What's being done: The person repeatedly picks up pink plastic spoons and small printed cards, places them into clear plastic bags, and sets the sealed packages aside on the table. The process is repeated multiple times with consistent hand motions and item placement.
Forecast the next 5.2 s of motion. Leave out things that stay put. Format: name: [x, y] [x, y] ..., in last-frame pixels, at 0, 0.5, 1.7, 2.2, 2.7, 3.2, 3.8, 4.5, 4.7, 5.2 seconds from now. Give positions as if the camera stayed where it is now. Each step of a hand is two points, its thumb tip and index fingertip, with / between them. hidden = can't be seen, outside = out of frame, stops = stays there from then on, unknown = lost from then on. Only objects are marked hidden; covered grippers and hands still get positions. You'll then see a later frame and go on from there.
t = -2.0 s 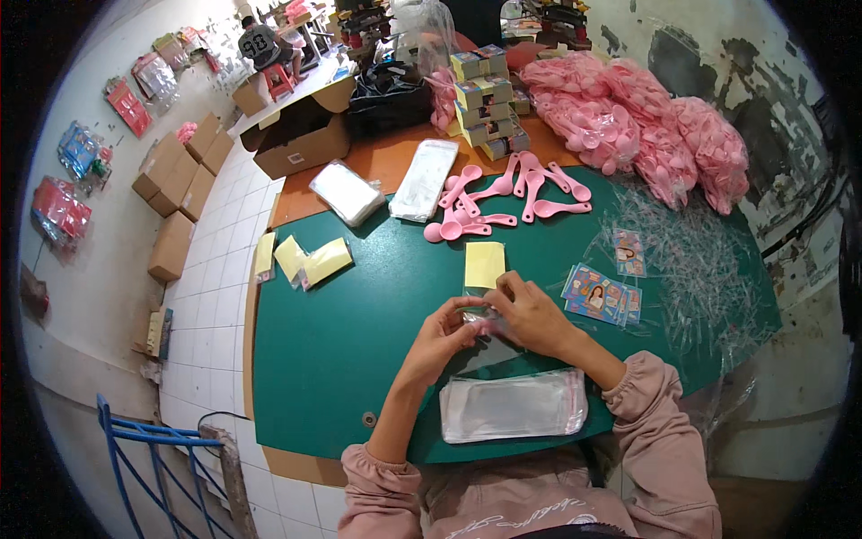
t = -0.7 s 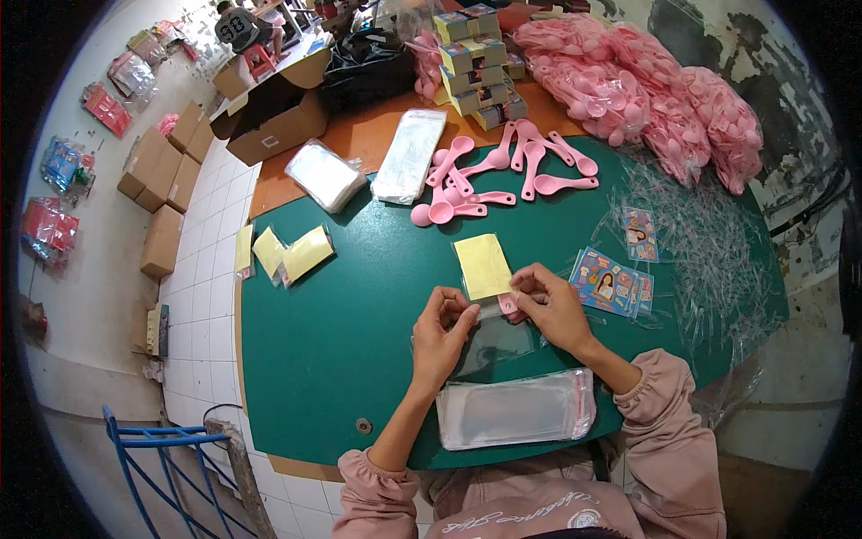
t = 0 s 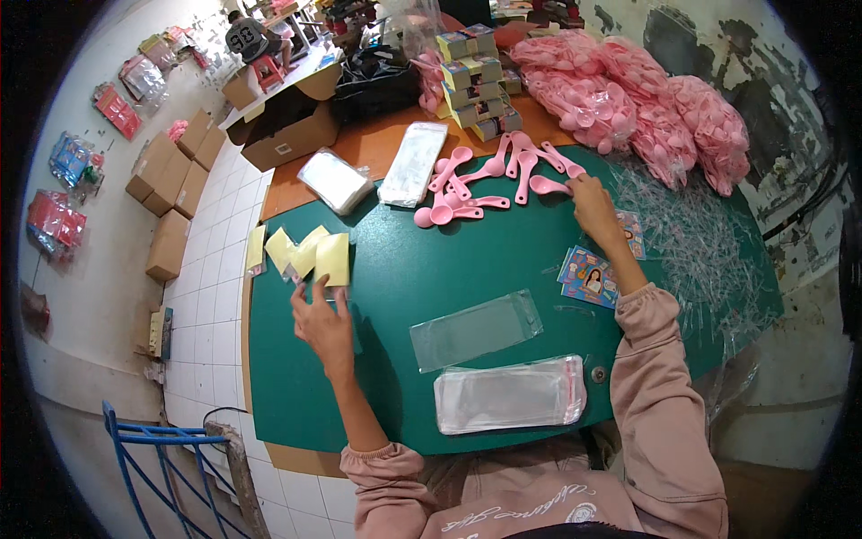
bagged pink spoon with yellow-backed card: [331, 265] [307, 267] stops
pink plastic spoon: [554, 186] [513, 249] [484, 283] [429, 319] [441, 326] [449, 325] [466, 329] [482, 298] [486, 290] [496, 270]
clear plastic bag: [475, 330] [478, 321] [463, 314] [447, 305] [460, 306] [468, 313] [478, 318] [491, 253] [476, 263] [478, 262]
printed card with yellow back: [632, 234] [632, 234] [632, 234] [632, 234] [596, 239] [506, 289] [504, 306] [482, 240] [472, 245] [475, 245]
left hand: [340, 288]/[330, 278] [479, 304]/[476, 286] [467, 294]/[476, 297] [437, 268]/[459, 268] [458, 277]/[474, 276] [477, 284]/[484, 282] [482, 296]/[474, 259] [460, 286]/[443, 259] [464, 300]/[446, 274] [466, 305]/[455, 278]
right hand: [573, 199]/[567, 187] [538, 231]/[530, 220] [508, 262]/[517, 243] [537, 289]/[534, 267] [614, 236]/[614, 226] [523, 271]/[500, 260] [510, 298]/[501, 289] [507, 268]/[508, 248] [495, 314]/[483, 286] [491, 322]/[486, 306]

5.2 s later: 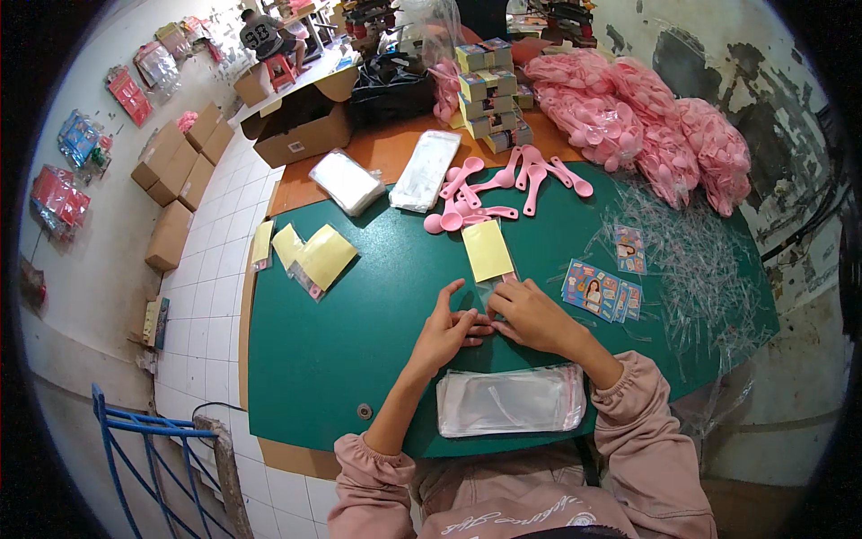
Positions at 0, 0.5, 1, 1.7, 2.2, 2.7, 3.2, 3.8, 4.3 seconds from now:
pink plastic spoon: [506, 276] [494, 293] [495, 288] [502, 297] [489, 301] hidden hidden hidden hidden
clear plastic bag: [490, 267] [480, 276] [480, 274] [484, 275] [469, 277] [314, 261] stops
printed card with yellow back: [488, 251] [479, 262] [477, 260] [481, 268] [467, 270] [312, 253] stops
pink plastic spoon: [489, 212] [489, 212] [489, 212] [489, 212] [489, 212] [502, 209] [530, 248] [532, 258] [520, 256]
clear plastic bag: hidden hidden hidden hidden [509, 400] [509, 400] [514, 364] [493, 325] [477, 319]
left hand: [474, 310]/[463, 283] [470, 305]/[459, 278] [468, 300]/[476, 297] [476, 316]/[468, 313] [459, 309]/[457, 299] [496, 352]/[498, 335] [524, 348]/[529, 340] [484, 302]/[488, 286] [475, 291]/[472, 275]
right hand: [497, 328]/[494, 312] [493, 344]/[498, 332] [523, 301]/[516, 278] [507, 295]/[510, 298] [500, 294]/[498, 285] [529, 220]/[529, 209] [555, 220]/[552, 215] [561, 228]/[558, 221] [552, 233]/[551, 223]

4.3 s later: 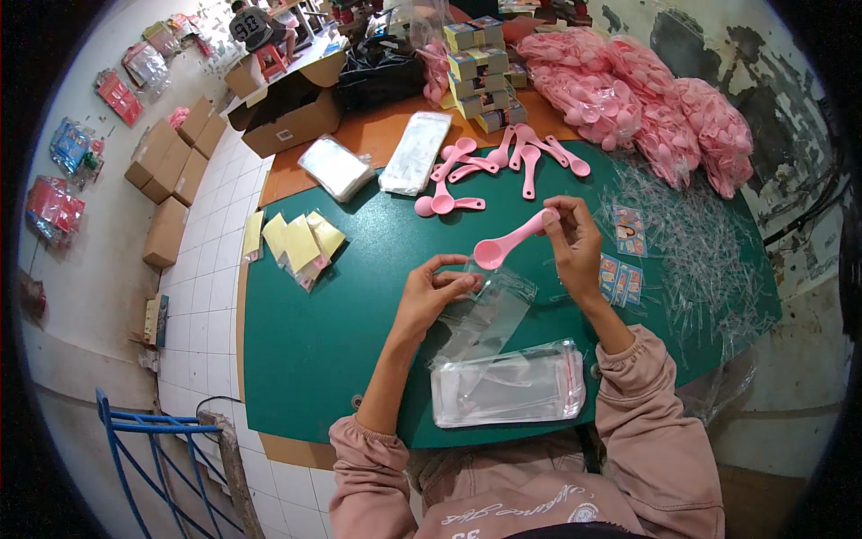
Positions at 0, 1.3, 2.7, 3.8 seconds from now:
pink plastic spoon: [515, 239] [440, 302] [445, 302] [444, 309]
clear plastic bag: [471, 305] [454, 279] [457, 289] [463, 297]
printed card with yellow back: hidden [590, 269] [524, 221] [513, 261]
left hand: [469, 275]/[466, 259] [443, 248]/[463, 254] [466, 249]/[480, 258] [468, 254]/[481, 268]
right hand: [548, 214]/[547, 204] [606, 267]/[604, 247] [539, 214]/[528, 200] [535, 245]/[516, 235]

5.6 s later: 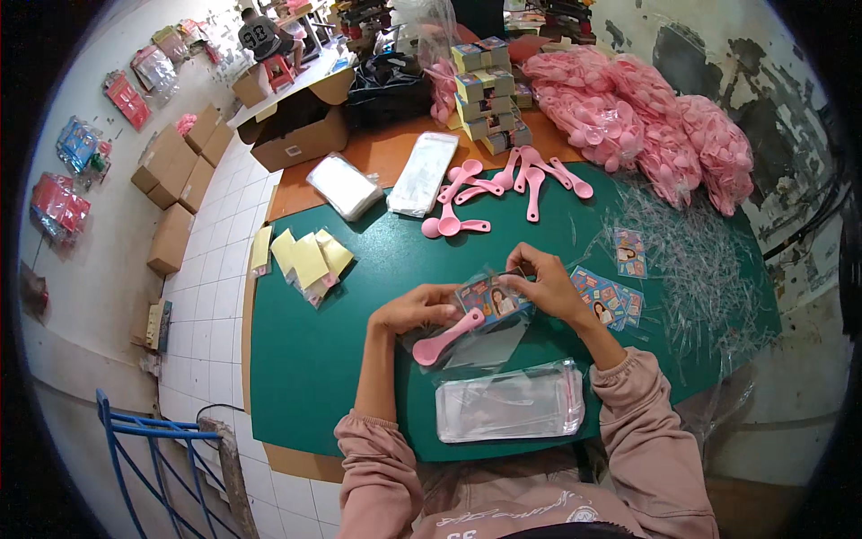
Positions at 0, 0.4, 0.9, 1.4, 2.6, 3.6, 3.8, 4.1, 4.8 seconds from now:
pink plastic spoon: [448, 337] [457, 347] [479, 303] [507, 262] [499, 296] [513, 311] [512, 314] [513, 316] [454, 306]
clear plastic bag: [466, 321] [471, 333] [484, 294] [517, 267] [492, 283] [502, 288] [500, 291] [500, 291] [442, 288]
printed card with yellow back: [492, 299] [483, 320] [487, 290] [510, 253] [494, 264] [502, 277] [499, 282] [498, 283] [441, 278]
left hand: [459, 315]/[476, 292] [472, 315]/[486, 299] [452, 299]/[456, 263] [436, 271]/[440, 257] [474, 317]/[474, 292] [489, 333]/[481, 325] [490, 330]/[481, 328] [488, 323]/[481, 324] [423, 310]/[416, 286]
right hand: [499, 285]/[509, 276] [493, 307]/[491, 292] [514, 285]/[520, 281] [524, 271]/[529, 264] [557, 295]/[561, 290] [521, 323]/[523, 318] [518, 317]/[523, 316] [521, 312]/[531, 308] [551, 302]/[541, 288]

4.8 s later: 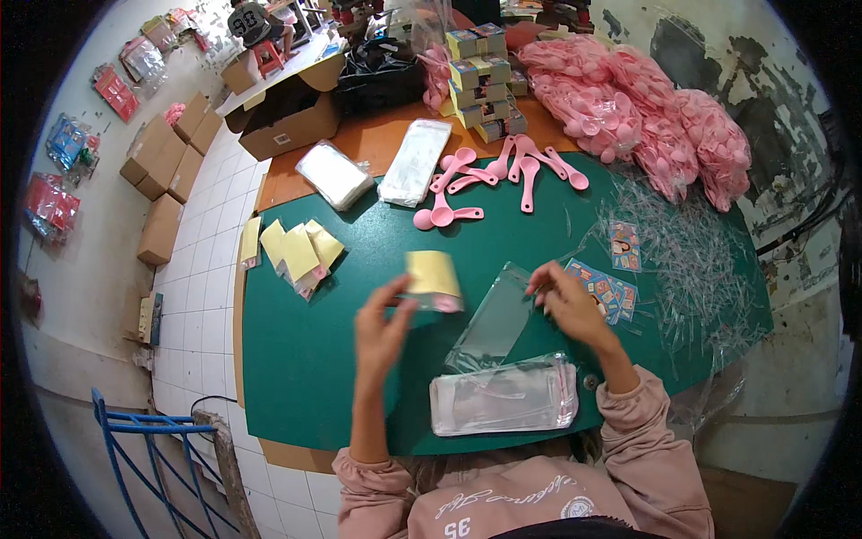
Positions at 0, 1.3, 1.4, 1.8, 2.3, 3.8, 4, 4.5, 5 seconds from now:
pink plastic spoon: [444, 300] [331, 309] stops
clear plastic bag: [432, 282] [334, 281] stops
printed card with yellow back: [431, 272] [336, 274] stops
pink plastic spoon: [451, 216] [520, 241] [515, 248] [502, 276] [449, 316] [492, 325] [515, 327] [486, 319] [480, 321]
clear plastic bag: [493, 319] [473, 319] [472, 319] [484, 316] [479, 302] [509, 326] [528, 330] [474, 309] [469, 315]
printed card with yellow back: [597, 292] [597, 292] [597, 292] [595, 291] [594, 290] [516, 316] [513, 320] [471, 287] [468, 297]
left hand: [413, 304]/[406, 279] [478, 287]/[477, 284] [476, 283]/[476, 281] [480, 281]/[491, 285] [452, 261]/[476, 270] [456, 325]/[463, 280] [466, 337]/[477, 285] [458, 332]/[443, 303] [453, 349]/[438, 312]
right hand: [542, 295]/[533, 281] [553, 214]/[552, 200] [547, 219]/[547, 205] [526, 247]/[527, 233] [594, 294]/[590, 260] [540, 310]/[547, 303] [537, 310]/[551, 306] [502, 365]/[494, 343] [474, 370]/[475, 354]

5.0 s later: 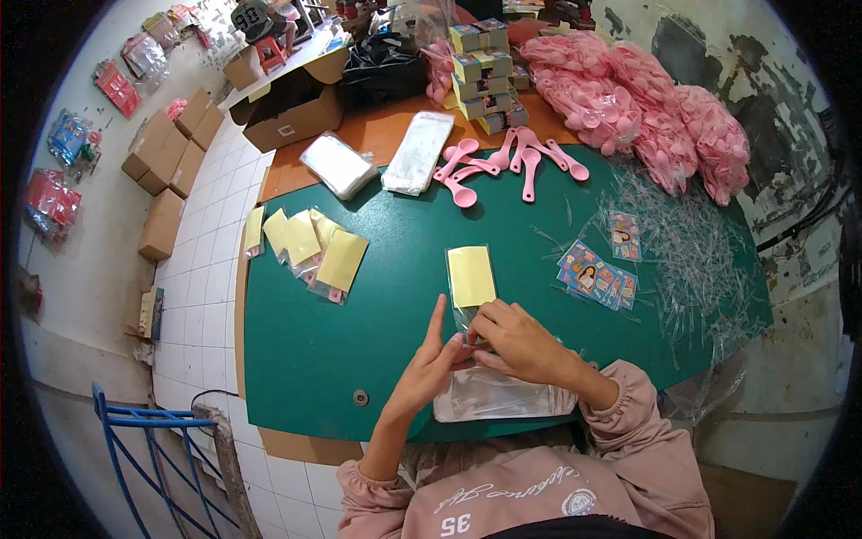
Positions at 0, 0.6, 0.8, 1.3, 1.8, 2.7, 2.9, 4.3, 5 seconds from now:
pink plastic spoon: [483, 304] [477, 306] [478, 316] [491, 309] [496, 314] [334, 289] [315, 280] hidden hidden
clear plastic bag: [473, 288] [468, 295] [468, 290] [475, 289] [477, 288] [316, 258] [299, 257] hidden hidden
printed card with yellow back: [471, 275] [466, 274] [468, 277] [474, 276] [475, 279] [315, 252] [298, 252] hidden hidden
bagged pink spoon with yellow-backed card: [276, 230] [276, 230] [276, 230] [276, 230] [276, 230] [277, 222] [257, 221] hidden hidden
left hand: [455, 334]/[441, 299] [451, 327]/[457, 299] [450, 324]/[471, 314] [463, 331]/[467, 318] [469, 325]/[462, 323] [326, 290]/[314, 273] [308, 276]/[291, 258] [312, 441]/[315, 436] [305, 437]/[308, 433]
right hand: [476, 356]/[477, 339] [530, 350]/[529, 337] [600, 252]/[594, 232] [504, 326]/[504, 313] [501, 305]/[510, 303] [511, 304]/[509, 295] [525, 291]/[522, 283] [516, 305]/[514, 297] [509, 316]/[507, 308]

